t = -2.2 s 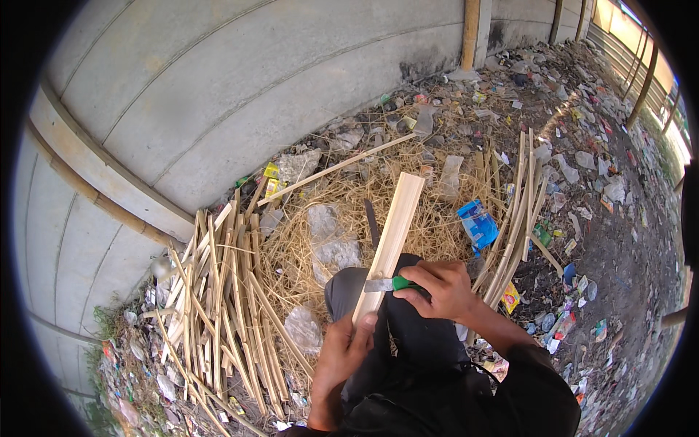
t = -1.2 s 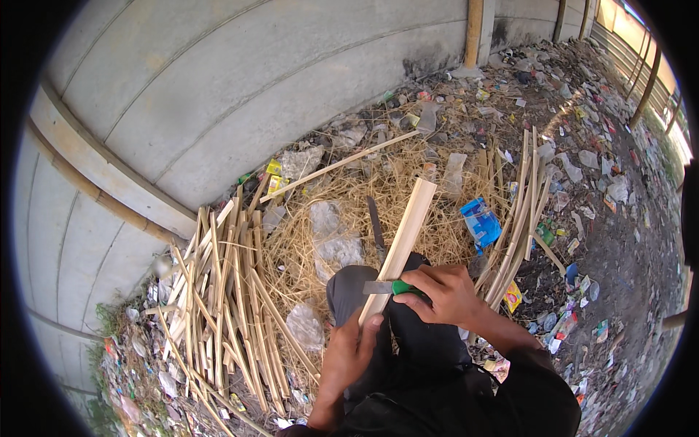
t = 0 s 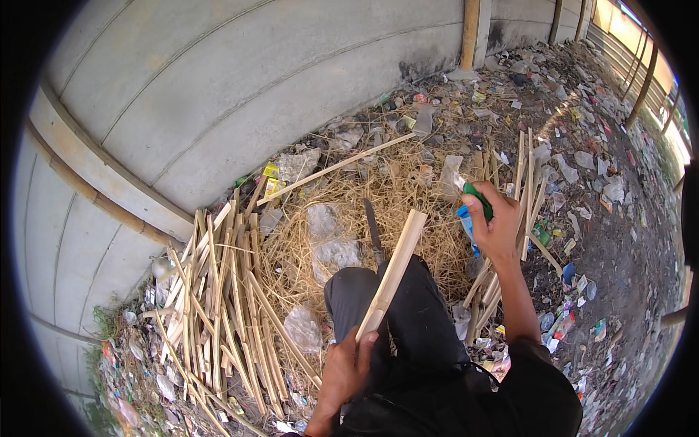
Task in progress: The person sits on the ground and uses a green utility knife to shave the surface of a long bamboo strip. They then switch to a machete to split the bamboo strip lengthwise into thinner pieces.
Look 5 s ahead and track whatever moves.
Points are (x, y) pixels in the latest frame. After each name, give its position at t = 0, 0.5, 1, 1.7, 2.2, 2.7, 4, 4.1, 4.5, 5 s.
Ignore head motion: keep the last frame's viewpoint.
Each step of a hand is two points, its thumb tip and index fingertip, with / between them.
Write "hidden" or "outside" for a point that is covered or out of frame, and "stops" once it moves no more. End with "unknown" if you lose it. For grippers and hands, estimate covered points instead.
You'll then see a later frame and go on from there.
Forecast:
wide bamboo strip: (392, 276) (396, 254) (395, 267) (380, 271) (405, 270) (401, 284) (403, 284) (404, 284) (422, 254) (419, 205)
green utility knife: (474, 193) (396, 283) (424, 239) (480, 215) (442, 244) (443, 259) (451, 256) (457, 252) (496, 189) (462, 219)
left hand: (375, 336)/(368, 333) (375, 320)/(366, 321) (374, 325)/(363, 328) (366, 324)/(361, 334) (392, 302)/(391, 318) (390, 272)/(390, 269) (386, 319)/(397, 308) (378, 328)/(389, 316) (362, 347)/(372, 335) (366, 321)/(381, 326)
right hand: (461, 200)/(469, 193) (393, 293)/(401, 277) (418, 252)/(426, 237) (476, 193)/(464, 201) (421, 244)/(406, 247) (414, 260)/(411, 265) (424, 252)/(420, 260) (429, 246)/(424, 255) (472, 178)/(471, 196) (466, 221)/(453, 220)

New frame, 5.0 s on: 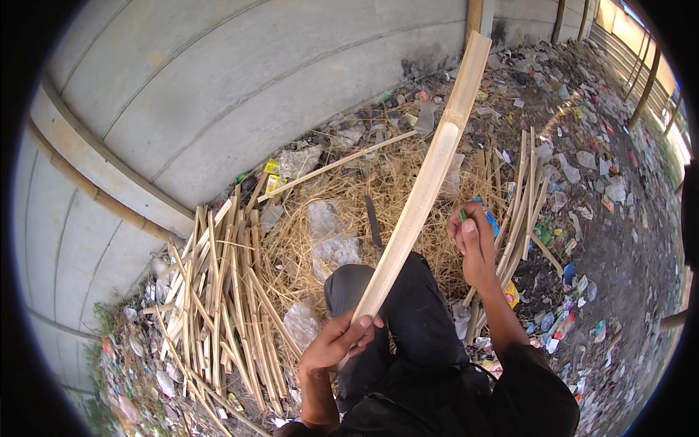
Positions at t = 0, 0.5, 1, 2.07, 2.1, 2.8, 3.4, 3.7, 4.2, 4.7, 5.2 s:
wide bamboo strip: (421, 202) (427, 188) (427, 187) (433, 215) (434, 221) (418, 192) (426, 187) (425, 197) (418, 208) (405, 241) (426, 197)
green utility knife: (463, 216) (411, 286) (415, 282) (470, 219) (485, 200) (423, 269) (413, 283) (435, 256) (434, 252) (491, 191) (413, 279)
left hand: (366, 318)/(380, 324) (384, 305)/(389, 307) (386, 304)/(386, 316) (385, 328)/(379, 345) (384, 334)/(379, 350) (377, 311)/(380, 327) (383, 310)/(386, 326) (382, 321)/(383, 340) (376, 330)/(375, 349) (365, 347)/(362, 365) (381, 315)/(380, 323)
right hand: (467, 218)/(455, 217) (406, 298)/(415, 278) (410, 294)/(419, 274) (461, 221)/(470, 211) (477, 205)/(485, 196) (416, 280)/(424, 264) (408, 294)/(417, 276) (427, 266)/(438, 250) (429, 257)/(440, 243) (485, 193)/(487, 189) (407, 290)/(417, 272)

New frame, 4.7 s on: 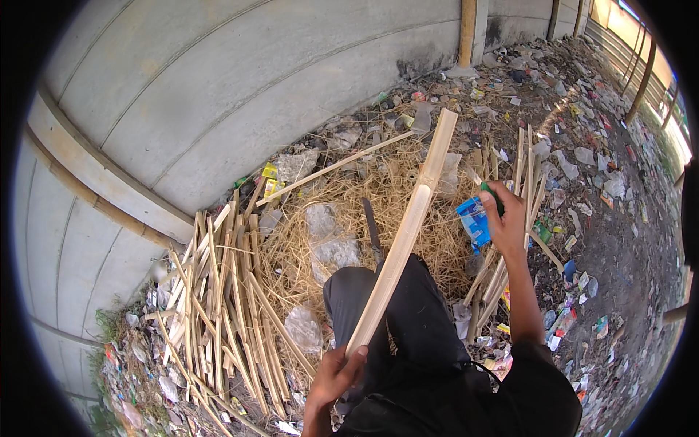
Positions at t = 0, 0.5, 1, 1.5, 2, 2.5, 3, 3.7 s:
wide bamboo strip: (402, 243) (421, 198) (422, 198) (425, 205) (422, 211) (410, 233) (417, 197) (422, 198)
green utility knife: (487, 190) (410, 280) (415, 271) (429, 255) (434, 244) (491, 188) (427, 261) (420, 269)
left hand: (364, 349)/(361, 367) (379, 317)/(379, 325) (382, 316)/(379, 331) (380, 325)/(377, 338) (377, 334)/(374, 340) (370, 343)/(370, 357) (379, 322)/(381, 319) (382, 322)/(376, 321)
right hand: (481, 192)/(483, 188) (405, 291)/(413, 274) (408, 283)/(418, 266) (418, 268)/(430, 252) (432, 245)/(442, 231) (492, 190)/(482, 192) (417, 273)/(426, 256) (410, 283)/(420, 264)

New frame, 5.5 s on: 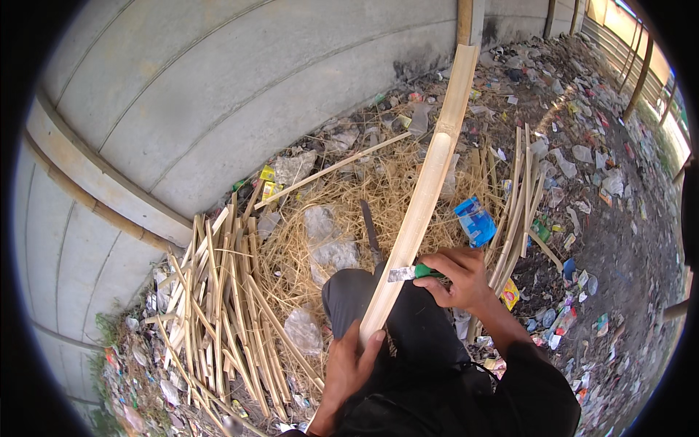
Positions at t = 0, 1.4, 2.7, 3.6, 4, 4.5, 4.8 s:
wide bamboo strip: (422, 206) (431, 210) (410, 223) (429, 194) (429, 187) (433, 190) (432, 196)
green utility knife: (422, 270) (420, 283) (473, 213) (415, 280) (407, 285) (411, 281) (411, 280)
left hand: (380, 331)/(368, 334) (388, 330)/(369, 339) (376, 333)/(365, 337) (382, 313)/(389, 320) (380, 309)/(385, 321) (378, 315)/(382, 325) (376, 316)/(379, 331)
right hand: (412, 281)/(422, 263) (410, 293)/(419, 275) (465, 215)/(464, 207) (407, 293)/(417, 273) (400, 299)/(412, 279) (403, 294)/(417, 276) (404, 290)/(417, 273)

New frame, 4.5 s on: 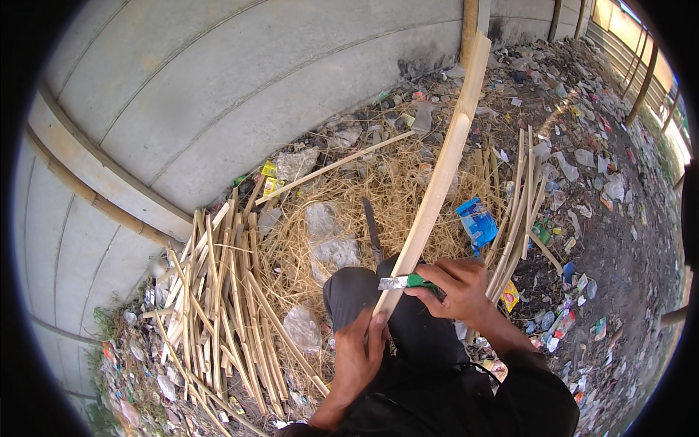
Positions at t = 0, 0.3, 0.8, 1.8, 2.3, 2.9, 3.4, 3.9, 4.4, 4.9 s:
wide bamboo strip: (438, 189) (437, 195) (417, 249) (438, 213) (427, 247) (406, 236) (438, 217) (455, 217) (447, 204) (450, 193)
green utility knife: (414, 281) (415, 279) (500, 200) (438, 246) (469, 202) (485, 207) (466, 236) (463, 253) (451, 262) (418, 286)
left hand: (380, 314)/(384, 324) (378, 315)/(381, 331) (362, 342)/(364, 353) (379, 323)/(381, 330) (370, 343)/(369, 352) (359, 329)/(368, 340) (367, 313)/(375, 325) (384, 308)/(395, 302) (390, 301)/(396, 287) (392, 303)/(392, 300)
right hand: (406, 293)/(420, 275) (407, 290)/(420, 272) (489, 203)/(492, 197) (426, 259)/(439, 247) (461, 207)/(470, 201) (481, 208)/(476, 209) (448, 237)/(437, 227) (436, 253)/(429, 248) (439, 270)/(445, 257) (409, 296)/(421, 276)

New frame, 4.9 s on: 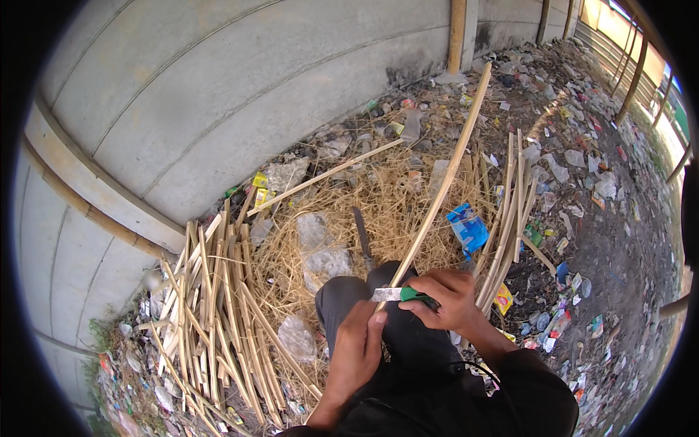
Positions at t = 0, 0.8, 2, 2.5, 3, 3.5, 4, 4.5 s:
wide bamboo strip: (437, 202) (425, 229) (378, 234) (368, 255) (271, 249) (289, 264) (203, 330) (188, 261)
green utility knife: (408, 294) (439, 247) (481, 216) (418, 224) (400, 216) (434, 233) stops
left hand: (383, 311)/(382, 309) (374, 325)/(376, 312) (350, 322)/(340, 303) (332, 334)/(326, 318) (264, 335)/(275, 332) (269, 333)/(283, 340) (262, 283)/(253, 292) (284, 262)/(279, 260)
right hand: (398, 305)/(410, 285) (429, 255)/(441, 243) (463, 216)/(447, 211) (400, 233)/(396, 230) (408, 220)/(412, 218) (374, 275)/(383, 257) (372, 271)/(383, 271) (380, 251)/(392, 261)

